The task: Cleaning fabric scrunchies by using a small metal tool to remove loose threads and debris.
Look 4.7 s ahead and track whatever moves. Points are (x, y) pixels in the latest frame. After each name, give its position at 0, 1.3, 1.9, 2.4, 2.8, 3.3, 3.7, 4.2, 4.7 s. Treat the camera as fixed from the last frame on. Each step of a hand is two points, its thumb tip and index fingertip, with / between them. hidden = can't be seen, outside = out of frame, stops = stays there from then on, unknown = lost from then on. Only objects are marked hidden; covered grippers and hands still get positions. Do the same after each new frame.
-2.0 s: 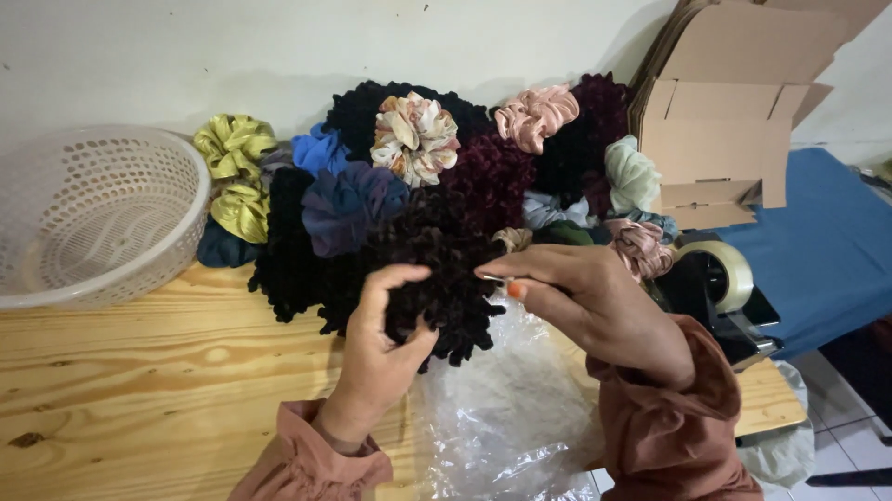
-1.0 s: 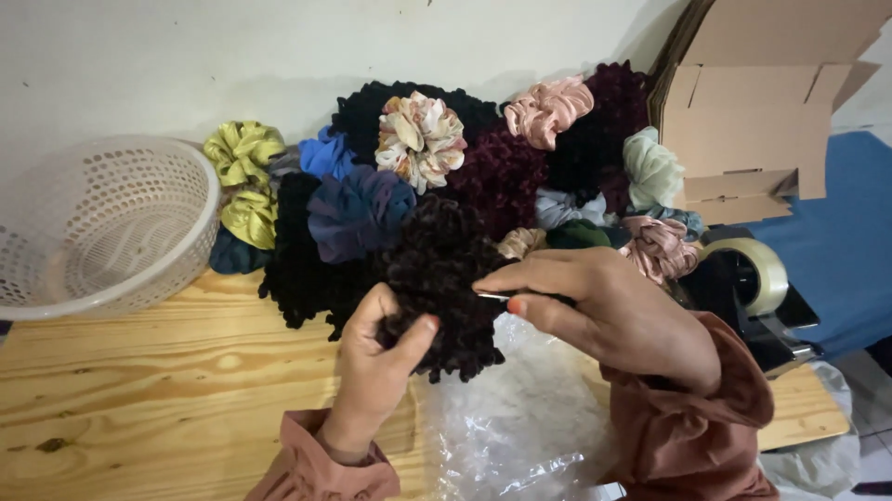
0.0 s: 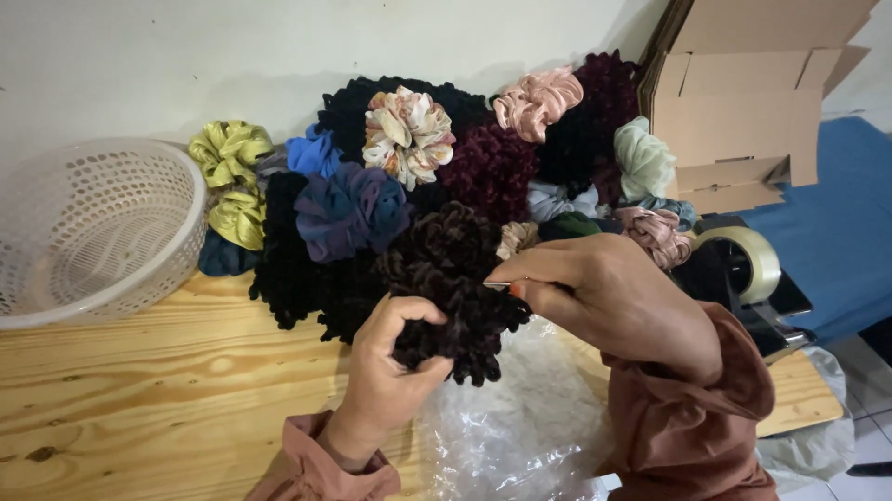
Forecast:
dark brown ruffled scrunchie: (450, 289) (430, 288) (427, 285) (429, 293) (432, 296) (436, 298) (437, 298) (433, 294) (426, 293)
small metal thread snips: (507, 285) (485, 292) (478, 286) (491, 294) (503, 277) (465, 316) (485, 296) stops
left hand: (437, 352)/(438, 322) (419, 319)/(382, 336) (408, 318)/(405, 281) (422, 310)/(410, 331) (425, 315)/(388, 282) (433, 321)/(420, 264) (424, 326)/(421, 306) (418, 312)/(407, 308) (407, 307)/(386, 317)
right hand: (519, 282)/(487, 275) (492, 299)/(452, 275) (488, 291)/(458, 275) (503, 304)/(465, 281) (514, 284)/(475, 263) (472, 323)/(440, 296) (496, 299)/(459, 284) (497, 303)/(456, 282) (492, 287)/(463, 282)

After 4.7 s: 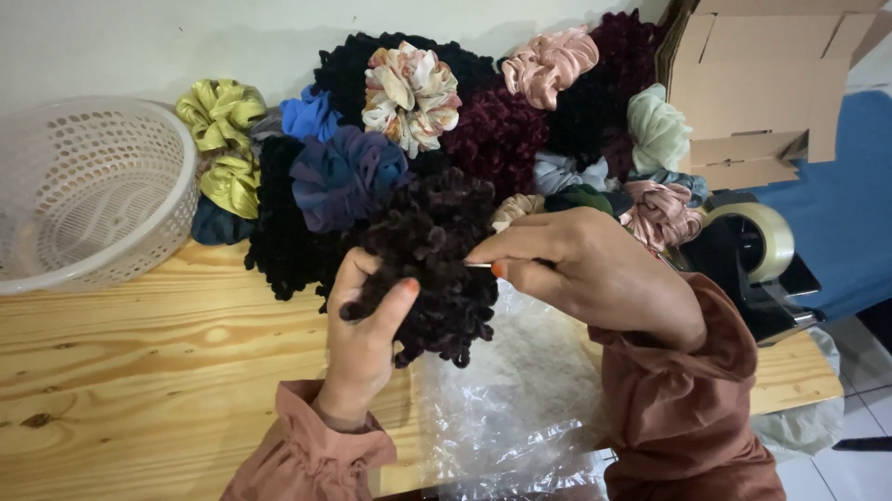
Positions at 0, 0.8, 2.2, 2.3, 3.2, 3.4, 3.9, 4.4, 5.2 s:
dark brown ruffled scrunchie: (429, 266) (434, 276) (435, 233) (434, 232) (440, 241) (440, 240) (437, 245) (442, 247) (451, 254)
small metal thread snips: (488, 264) (488, 252) (482, 244) (480, 241) (509, 237) (501, 236) (488, 259) (489, 244) (496, 257)
left hand: (409, 280)/(386, 290) (424, 297)/(387, 262) (425, 253)/(399, 238) (424, 253)/(388, 226) (434, 263)/(417, 262) (433, 261)/(412, 264) (425, 244)/(398, 255) (418, 242)/(414, 255) (449, 256)/(426, 277)
right hand: (500, 261)/(469, 254) (499, 251)/(465, 245) (489, 246)/(456, 236) (485, 244)/(453, 230) (521, 240)/(476, 226) (509, 246)/(468, 225) (501, 269)/(455, 244) (506, 255)/(459, 229) (511, 266)/(463, 240)

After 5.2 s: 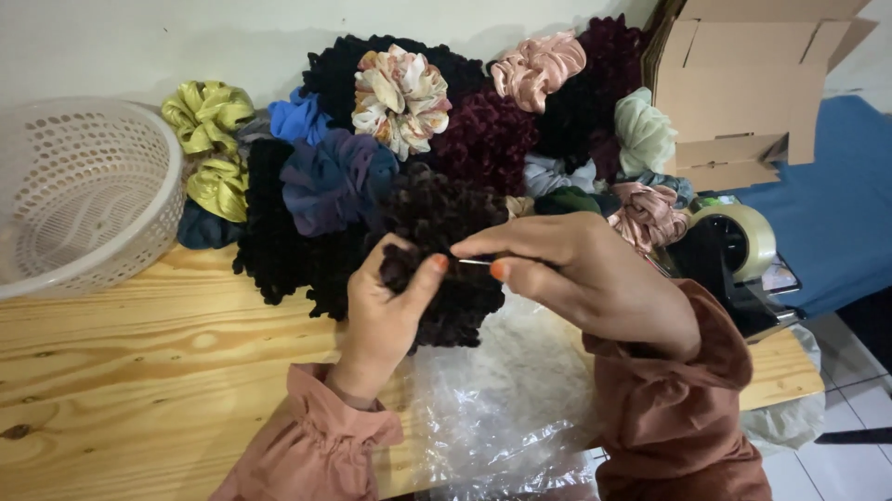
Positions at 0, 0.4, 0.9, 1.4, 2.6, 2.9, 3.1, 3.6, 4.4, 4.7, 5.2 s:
dark brown ruffled scrunchie: (442, 256) (442, 250) (437, 249) (436, 253) (440, 252) (453, 253) (463, 256) (446, 251) (436, 249) (438, 244) (433, 242)
small metal thread snips: (486, 260) (481, 259) (495, 234) (473, 288) (496, 266) (513, 241) (501, 246) (496, 247) (511, 254) (501, 258) (501, 232)
left hand: (440, 259)/(417, 279) (449, 279)/(422, 268) (429, 257)/(402, 263) (425, 253)/(398, 274) (438, 261)/(405, 195) (461, 279)/(421, 203) (465, 293)/(437, 215) (437, 273)/(406, 206) (457, 300)/(418, 269) (441, 289)/(404, 265) (439, 281)/(395, 246)
right hand: (501, 269)/(454, 243) (491, 259)/(458, 246) (510, 234)/(473, 226) (480, 293)/(447, 273) (505, 270)/(462, 250) (532, 253)/(479, 233) (515, 249)/(472, 233) (503, 252)/(461, 231) (534, 261)/(478, 240) (513, 265)/(471, 245) (518, 233)/(483, 218)

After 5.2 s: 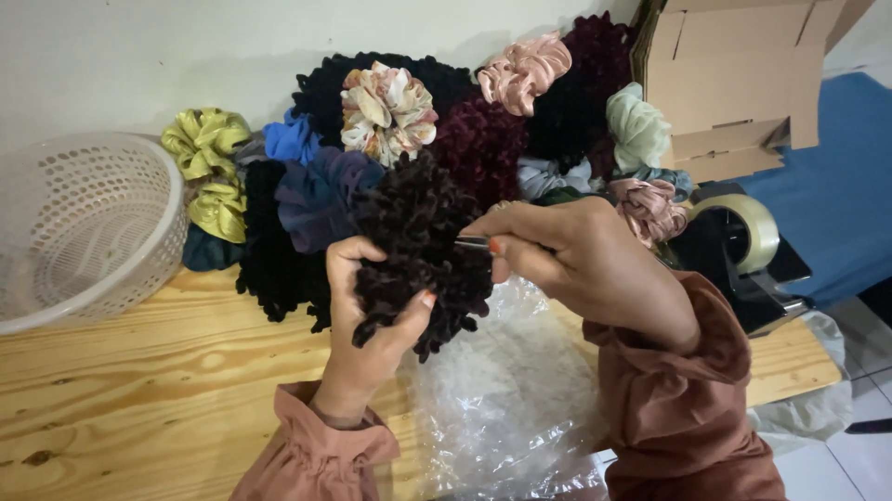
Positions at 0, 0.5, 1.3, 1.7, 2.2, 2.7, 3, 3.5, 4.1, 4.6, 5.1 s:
dark brown ruffled scrunchie: (420, 255) (420, 254) (422, 256) (423, 255) (422, 255) (418, 256) (420, 257) (427, 259) (434, 260) (434, 259) (441, 267)
small metal thread snips: (482, 242) (496, 242) (476, 249) (482, 237) (476, 233) (468, 258) (470, 241) (478, 241) (476, 236) (493, 229) (467, 242)
left hand: (428, 293)/(382, 261) (422, 291)/(355, 210) (424, 290)/(398, 268) (422, 288)/(394, 269) (421, 289)/(392, 269) (414, 273)/(384, 289) (413, 279)/(366, 215) (395, 289)/(400, 275) (411, 297)/(418, 290) (409, 296)/(415, 287) (401, 273)/(395, 310)
right hand: (497, 243)/(465, 229) (487, 247)/(483, 238) (481, 247)/(453, 238) (493, 236)/(467, 226) (486, 237)/(457, 223) (473, 264)/(438, 242) (481, 239)/(452, 235) (482, 250)/(457, 232) (489, 238)/(463, 235) (489, 238)/(486, 233) (480, 241)/(452, 231)

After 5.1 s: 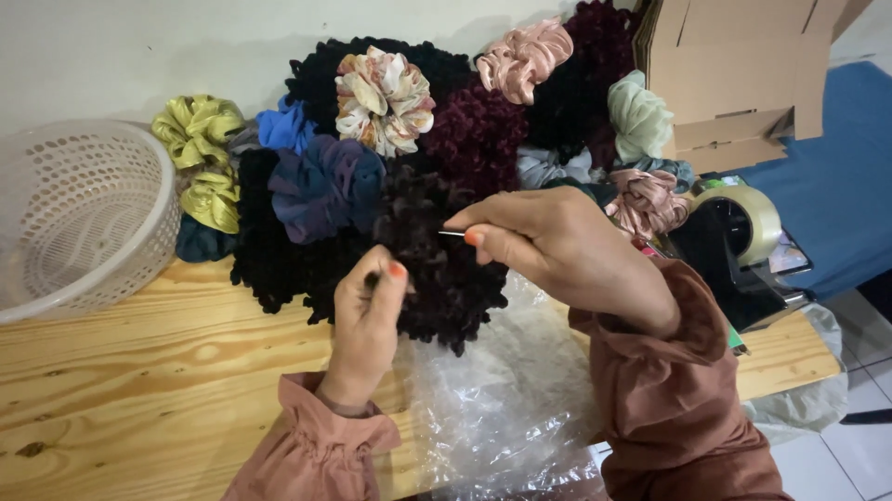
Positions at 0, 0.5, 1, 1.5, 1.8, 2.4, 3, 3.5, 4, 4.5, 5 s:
dark brown ruffled scrunchie: (438, 257) (433, 259) (439, 262) (436, 262) (418, 238) (420, 250) (428, 258) (429, 258) (413, 240) (419, 257) (406, 247)
small metal thread snips: (464, 232) (464, 235) (471, 227) (478, 229) (465, 235) (458, 238) (465, 222) (464, 224) (470, 218) (445, 235) (457, 223)
left hand: (396, 263)/(390, 302) (417, 280)/(381, 278) (419, 290)/(427, 250) (407, 294)/(409, 265) (394, 290)/(394, 276) (409, 269)/(372, 247) (414, 275)/(391, 231) (410, 287)/(415, 254) (383, 282)/(386, 263) (402, 256)/(368, 289) (374, 266)/(345, 283)
right hand: (477, 231)/(449, 221) (471, 234)/(448, 221) (479, 225)/(451, 218) (492, 226)/(467, 221) (477, 238)/(439, 207) (472, 234)/(438, 234) (479, 226)/(443, 210) (478, 227)/(442, 220) (482, 212)/(450, 217) (459, 236)/(422, 227) (469, 222)/(436, 220)

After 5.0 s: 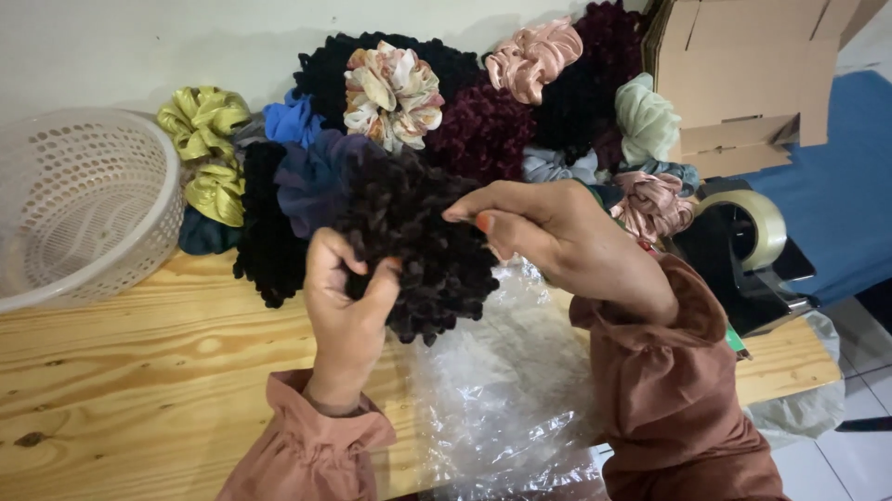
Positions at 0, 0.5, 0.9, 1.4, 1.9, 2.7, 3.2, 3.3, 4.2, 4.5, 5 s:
dark brown ruffled scrunchie: (417, 242) (415, 237) (430, 242) (433, 242) (429, 242) (431, 246) (437, 247) (438, 246) (441, 257) (443, 263) (434, 243)
small metal thread snips: (471, 218) (466, 219) (461, 234) (463, 231) (463, 261) (453, 251) (485, 231) (476, 222) (469, 224) (465, 229) (485, 238)
left hand: (384, 260)/(354, 277) (394, 262)/(354, 218) (416, 274)/(379, 231) (416, 276)/(388, 250) (404, 270)/(378, 239) (409, 265)/(378, 197) (405, 269)/(401, 265) (407, 268)/(404, 267) (408, 238)/(369, 278) (429, 263)/(406, 221) (410, 273)/(396, 257)
right hand: (484, 218)/(449, 215) (480, 218)/(441, 207) (472, 235)/(437, 223) (478, 232)/(442, 225) (474, 260)/(443, 242) (468, 242)/(430, 221) (507, 230)/(459, 223) (490, 220)/(454, 213) (483, 216)/(449, 216) (480, 219)/(445, 220) (507, 244)/(459, 230)

